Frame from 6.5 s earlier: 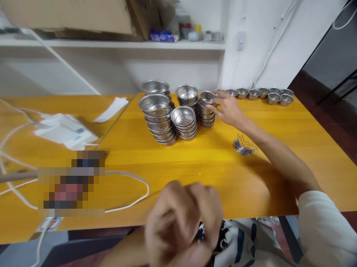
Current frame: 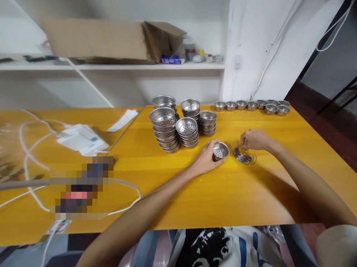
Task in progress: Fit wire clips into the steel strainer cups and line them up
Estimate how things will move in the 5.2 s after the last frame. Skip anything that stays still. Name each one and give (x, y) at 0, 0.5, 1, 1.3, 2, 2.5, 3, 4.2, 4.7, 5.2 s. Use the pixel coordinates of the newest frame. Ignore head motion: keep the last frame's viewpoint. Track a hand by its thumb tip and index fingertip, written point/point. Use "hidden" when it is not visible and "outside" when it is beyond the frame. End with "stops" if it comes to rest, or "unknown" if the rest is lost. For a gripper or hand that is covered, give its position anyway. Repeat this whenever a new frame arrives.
small steel strainer cup: (220, 151) (219, 153) (219, 151) (219, 151) (220, 151) (216, 151) (212, 151) (257, 109) (260, 109) (260, 110)
curved wire clip: (241, 145) (231, 141) (221, 144) (220, 144) (221, 144) (218, 151) (215, 150) hidden hidden hidden
left hand: (225, 160)/(221, 142) (225, 164)/(219, 139) (225, 163)/(219, 142) (225, 163)/(218, 143) (224, 161)/(217, 146) (221, 161)/(220, 149) (217, 162)/(219, 150) (221, 156)/(223, 145) (221, 156)/(222, 149) (221, 155)/(222, 150)
right hand: (244, 145)/(243, 146) (235, 140)/(232, 143) (224, 143)/(222, 146) (223, 144)/(222, 146) (222, 143)/(221, 145) (217, 153)/(221, 152) (215, 153)/(223, 154) (257, 109)/(262, 109) (261, 109)/(263, 108) (257, 122)/(258, 122)

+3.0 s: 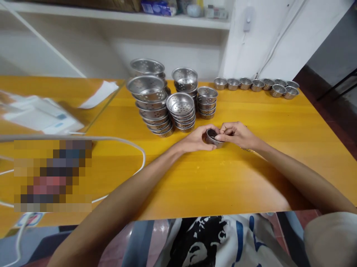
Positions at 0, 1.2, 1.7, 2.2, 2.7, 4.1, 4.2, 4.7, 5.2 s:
small steel strainer cup: (214, 136) (263, 90) (266, 91) (268, 91) stops
small steel strainer cup: (207, 93) (207, 93) (207, 93) (207, 93) (207, 93) (222, 147) (220, 146) (222, 148) (223, 149)
curved wire clip: hidden hidden hidden hidden hidden (249, 134) (252, 134) (229, 140) (229, 139)
left hand: (216, 149)/(219, 136) (221, 142)/(224, 129) (221, 142)/(223, 134) (221, 141)/(222, 135) (217, 141)/(223, 140) (224, 160)/(214, 152) (224, 159)/(217, 148) (227, 162)/(223, 136) (227, 161)/(223, 143)
right hand: (215, 138)/(223, 140) (262, 90)/(268, 91) (266, 91)/(269, 90) (262, 105)/(263, 106) (263, 123)/(265, 124) (258, 139)/(254, 138) (260, 137)/(256, 137) (236, 142)/(232, 145) (236, 142)/(234, 145)

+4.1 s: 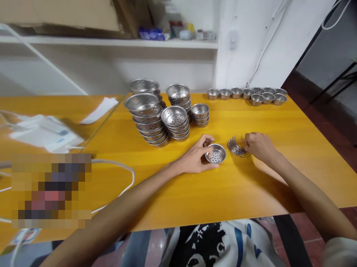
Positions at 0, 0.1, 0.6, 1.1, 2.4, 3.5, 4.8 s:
small steel strainer cup: (215, 154) (213, 153) (215, 155) (216, 156) (212, 158) (244, 100) (244, 100)
small steel strainer cup: (200, 111) (200, 111) (200, 111) (200, 111) (200, 111) (200, 111) (216, 127)
curved wire clip: (243, 140) (245, 140) (222, 147) (222, 146) (215, 159) hidden hidden
left hand: (218, 167)/(208, 160) (218, 166)/(211, 155) (221, 169)/(216, 144) (221, 168)/(216, 150) (218, 171)/(220, 157) (213, 151)/(219, 137) (216, 149)/(204, 127)
right hand: (251, 144)/(248, 144) (253, 142)/(250, 143) (229, 148)/(226, 151) (229, 148)/(228, 152) (215, 164)/(221, 164) (244, 99)/(248, 98) (219, 137)/(222, 133)

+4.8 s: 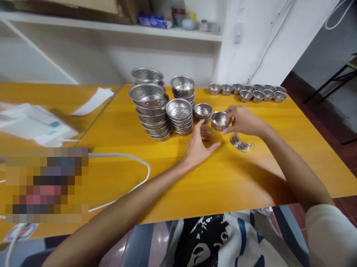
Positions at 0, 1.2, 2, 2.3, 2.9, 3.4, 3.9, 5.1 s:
small steel strainer cup: (220, 121) (216, 143) (218, 146) (217, 146) (217, 146) (217, 146) (216, 146) (213, 146)
curved wire clip: hidden (224, 135) (217, 137) (215, 137) (215, 139) (216, 140) (217, 141) (213, 145)
left hand: (219, 143)/(207, 121) (222, 155)/(215, 127) (221, 156)/(216, 140) (222, 156)/(216, 141) (221, 156)/(215, 139) (221, 155)/(214, 138) (221, 156)/(219, 144) (218, 160)/(216, 145)
right hand: (222, 132)/(225, 128) (229, 135)/(226, 138) (221, 134)/(221, 139) (217, 138)/(216, 138) (218, 139)/(219, 141) (219, 138)/(219, 140) (218, 141)/(215, 139) (212, 151)/(220, 153)

